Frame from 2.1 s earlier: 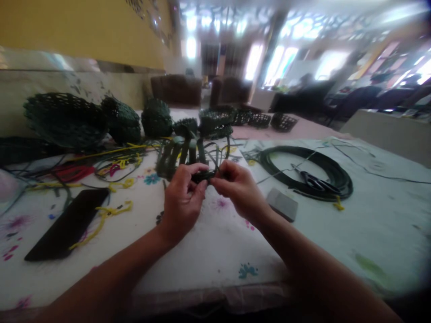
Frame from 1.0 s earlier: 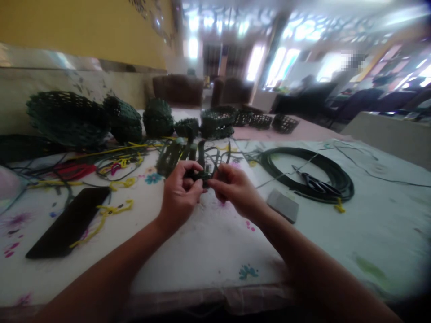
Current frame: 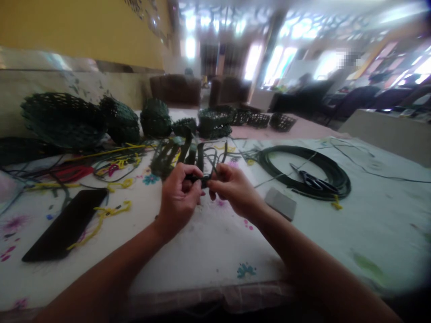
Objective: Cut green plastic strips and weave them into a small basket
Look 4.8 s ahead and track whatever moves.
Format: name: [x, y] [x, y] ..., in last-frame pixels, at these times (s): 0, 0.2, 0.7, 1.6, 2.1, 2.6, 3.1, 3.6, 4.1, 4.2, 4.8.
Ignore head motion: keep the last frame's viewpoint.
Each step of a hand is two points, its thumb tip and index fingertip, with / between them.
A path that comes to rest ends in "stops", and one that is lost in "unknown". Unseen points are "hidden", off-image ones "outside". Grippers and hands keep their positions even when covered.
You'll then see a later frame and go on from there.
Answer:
partly woven green plastic basket: [189, 161] [187, 161] [191, 163] [207, 161] [205, 165] stops
left hand: [201, 183]/[199, 177] [200, 182]/[197, 176] [191, 173]/[185, 167] [191, 170]/[191, 157] [194, 173]/[199, 168] [200, 175]/[199, 178] [195, 176]/[194, 181] [196, 178]/[195, 182] [197, 179]/[196, 183] stops
right hand: [206, 185]/[216, 182] [204, 181]/[216, 176] [210, 171]/[219, 170] [215, 171]/[221, 180] [212, 175]/[220, 182] [210, 175]/[219, 183] [209, 176]/[218, 185] [209, 178]/[217, 186] [211, 177]/[218, 186] stops

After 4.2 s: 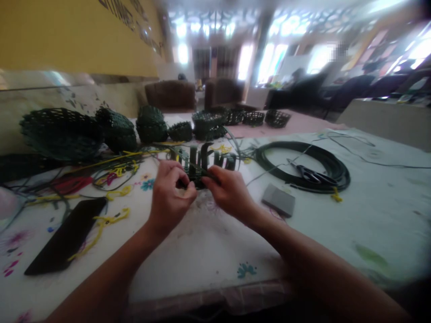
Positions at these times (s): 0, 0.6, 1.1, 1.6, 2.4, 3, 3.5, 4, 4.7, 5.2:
left hand: [190, 182]/[189, 186] [189, 183]/[187, 188] [188, 183]/[187, 189] [190, 183]/[188, 188] [191, 182]/[191, 187] [190, 183]/[189, 184] [190, 185]/[183, 177] [190, 185]/[183, 179] stops
right hand: [205, 179]/[213, 187] [205, 179]/[213, 187] [204, 182]/[213, 187] [205, 181]/[215, 186] [204, 181]/[214, 187] [203, 183]/[212, 188] [204, 184]/[212, 188] [202, 184]/[206, 184] stops

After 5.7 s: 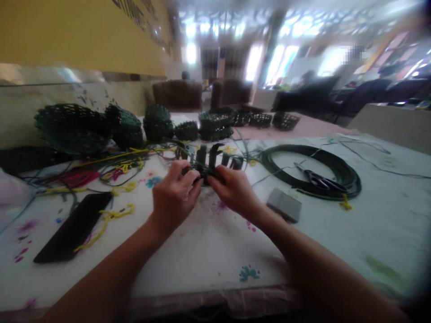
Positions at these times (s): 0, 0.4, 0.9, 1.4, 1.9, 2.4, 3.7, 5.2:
left hand: [200, 180]/[198, 177] [200, 180]/[202, 179] [197, 180]/[196, 186] [197, 181]/[197, 188] [201, 181]/[204, 183] [200, 182]/[205, 182] [197, 179]/[196, 185] [201, 181]/[199, 183]

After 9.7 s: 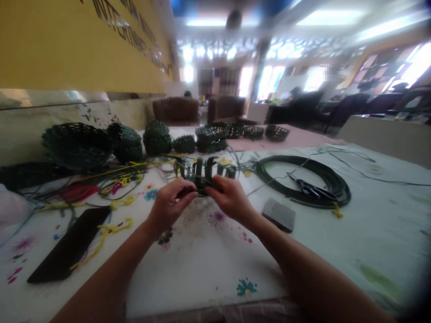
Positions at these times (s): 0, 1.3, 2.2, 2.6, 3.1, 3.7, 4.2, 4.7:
partly woven green plastic basket: [204, 176] [201, 177] [200, 178] [202, 178] [198, 182] [193, 177] [187, 169] [196, 179]
left hand: [197, 194]/[195, 192] [191, 192]/[187, 196] [194, 192]/[189, 195] [192, 189]/[189, 177] [193, 198]/[189, 194] [189, 192]/[184, 194] [176, 179]/[173, 185] [187, 196]/[190, 187]
right hand: [208, 188]/[219, 194] [206, 189]/[218, 194] [206, 189]/[217, 196] [206, 189]/[219, 196] [203, 196]/[214, 201] [207, 186]/[202, 179] [218, 172]/[214, 174] [218, 174]/[219, 170]

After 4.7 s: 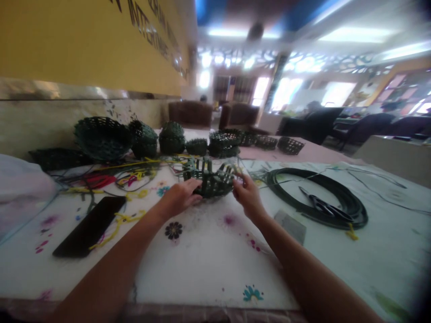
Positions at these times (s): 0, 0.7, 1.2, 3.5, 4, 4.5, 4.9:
partly woven green plastic basket: [210, 181] [206, 183] [205, 180] [182, 165] [198, 180] [208, 175] [209, 176]
left hand: [200, 196]/[204, 188] [185, 186]/[185, 180] [189, 193]/[190, 180] [165, 177]/[170, 171] [177, 178]/[185, 182] [182, 169]/[180, 168] [206, 190]/[202, 171]
right hand: [232, 178]/[232, 175] [233, 186]/[231, 181] [226, 186]/[228, 186] [212, 197]/[209, 205] [216, 190]/[211, 186] [225, 185]/[227, 187] [223, 186]/[225, 189]

